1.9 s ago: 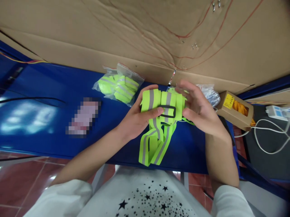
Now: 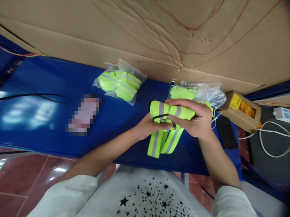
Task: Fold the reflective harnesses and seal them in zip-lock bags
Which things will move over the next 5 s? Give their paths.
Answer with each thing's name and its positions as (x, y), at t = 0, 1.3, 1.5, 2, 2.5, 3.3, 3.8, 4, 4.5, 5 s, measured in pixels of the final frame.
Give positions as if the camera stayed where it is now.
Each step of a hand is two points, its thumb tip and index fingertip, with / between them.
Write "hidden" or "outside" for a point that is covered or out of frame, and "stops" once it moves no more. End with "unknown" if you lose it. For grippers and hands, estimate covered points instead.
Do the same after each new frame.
neon yellow reflective harness: (169, 118) (159, 114) (154, 113) (157, 115) (160, 109) (160, 113) (173, 126) (174, 128) (189, 123) (228, 114)
zip-lock bag with yellow harness: (187, 93) (187, 93) (187, 93) (187, 93) (187, 93) (187, 93) (187, 93) (187, 93) (187, 93) (169, 105)
left hand: (173, 127)/(173, 117) (156, 119)/(152, 97) (148, 111)/(146, 94) (154, 116)/(150, 99) (155, 118)/(156, 89) (159, 111)/(163, 106) (171, 142)/(175, 118) (174, 141)/(176, 118) (173, 111)/(176, 100) (154, 105)/(165, 99)
right hand: (169, 117)/(168, 105) (173, 100)/(164, 93) (159, 111)/(157, 100) (160, 120)/(157, 107) (160, 118)/(164, 99) (168, 126)/(157, 109) (177, 129)/(172, 109) (177, 134)/(174, 112) (192, 118)/(193, 109) (242, 113)/(239, 105)

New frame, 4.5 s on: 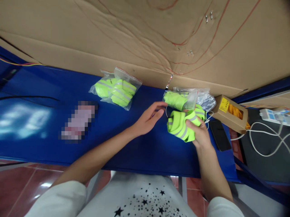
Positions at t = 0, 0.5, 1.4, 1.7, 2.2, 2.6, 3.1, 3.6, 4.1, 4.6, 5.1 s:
neon yellow reflective harness: (182, 126) (217, 116) (187, 141) (147, 124) (178, 157) (159, 162) (158, 160) (165, 160) (164, 146) (177, 137) (172, 141)
clear zip-lock bag: hidden (190, 95) (183, 81) (124, 119) (144, 131) (142, 130) (138, 125) (144, 123) (142, 125) (139, 129) (143, 130)
zip-lock bag with yellow harness: (179, 99) (163, 109) (160, 98) stops
left hand: (166, 115)/(169, 104) (149, 110)/(159, 104) (141, 95)/(141, 82) (115, 136)/(118, 137) (158, 141)/(156, 145) (152, 137)/(155, 134) (148, 129)/(150, 124) (153, 151)/(159, 130) (148, 147)/(153, 125) (138, 150)/(158, 127) (156, 148)/(162, 119)
right hand: (185, 121)/(185, 112) (228, 115)/(226, 107) (191, 138)/(187, 124) (148, 120)/(149, 113) (185, 152)/(183, 141) (162, 166)/(152, 155) (164, 162)/(147, 159) (162, 163)/(154, 151) (166, 142)/(160, 133) (178, 131)/(178, 125) (170, 141)/(172, 131)

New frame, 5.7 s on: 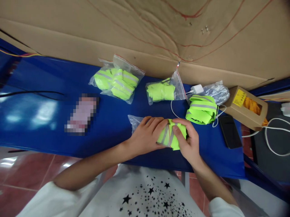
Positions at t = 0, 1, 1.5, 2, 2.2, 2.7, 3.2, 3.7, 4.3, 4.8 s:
neon yellow reflective harness: (172, 134) (166, 136) (140, 132) (145, 134) (149, 133) (149, 130) (149, 128) (149, 130) stops
clear zip-lock bag: (144, 128) (140, 133) (139, 132) (150, 131) (153, 128) (151, 125) (151, 124) (151, 126) stops
left hand: (171, 145)/(168, 122) (169, 148)/(169, 122) (167, 136)/(175, 120) (158, 140)/(162, 122) (154, 128)/(164, 120) (152, 113)/(157, 115) (146, 105)/(154, 110) stops
right hand: (175, 128)/(174, 122) (170, 139)/(168, 129) (165, 145)/(159, 142) (160, 144)/(152, 139) (165, 136)/(170, 136) (169, 120)/(171, 113) (170, 119)/(170, 122) (171, 118)/(173, 121) (173, 117)/(173, 117) (171, 117)/(174, 121)

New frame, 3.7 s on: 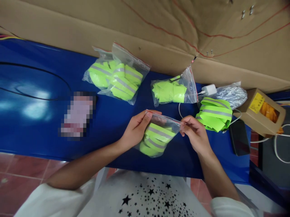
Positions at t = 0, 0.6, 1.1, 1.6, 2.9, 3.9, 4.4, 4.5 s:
neon yellow reflective harness: (156, 139) (155, 138) (156, 139) (157, 141) (158, 145) (160, 151) (160, 153) (161, 155)
clear zip-lock bag: (158, 133) (158, 133) (158, 134) (159, 135) (160, 140) (161, 146) (161, 149) (161, 152)
left hand: (153, 112)/(160, 115) (152, 110)/(158, 113) (152, 110)/(159, 114) (154, 112)/(161, 114) (156, 117)/(165, 119) (162, 125)/(170, 123) (164, 127)/(166, 130) (165, 130)/(167, 133)
right hand: (180, 124)/(182, 127) (182, 123)/(182, 123) (180, 124)/(183, 127) (179, 125)/(182, 128) (175, 130)/(178, 132) (171, 132)/(173, 134) (169, 135)/(169, 133) (167, 135)/(170, 136)

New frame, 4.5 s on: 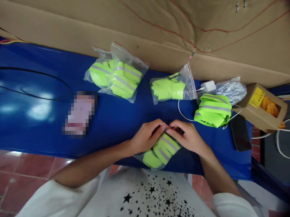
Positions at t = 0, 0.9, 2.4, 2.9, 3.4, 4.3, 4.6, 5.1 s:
neon yellow reflective harness: (161, 151) (162, 136) (145, 86) stops
clear zip-lock bag: (161, 147) (163, 133) (146, 83) stops
neon yellow reflective harness: (213, 110) (213, 110) (213, 110) (217, 113) (184, 111) (164, 136) (176, 143) (168, 152)
left hand: (165, 126)/(167, 129) (162, 147)/(156, 110) (175, 113)/(181, 104) (208, 126)/(239, 108) (183, 102)/(181, 96) (129, 143)/(135, 129) (181, 178)/(175, 147) (157, 174)/(165, 188)
right hand: (167, 131)/(169, 132) (178, 123)/(172, 126) (237, 88)/(229, 82) (228, 92)/(238, 82) (227, 108)/(230, 85) (196, 143)/(184, 121) (202, 153)/(200, 127) (183, 189)/(180, 153)

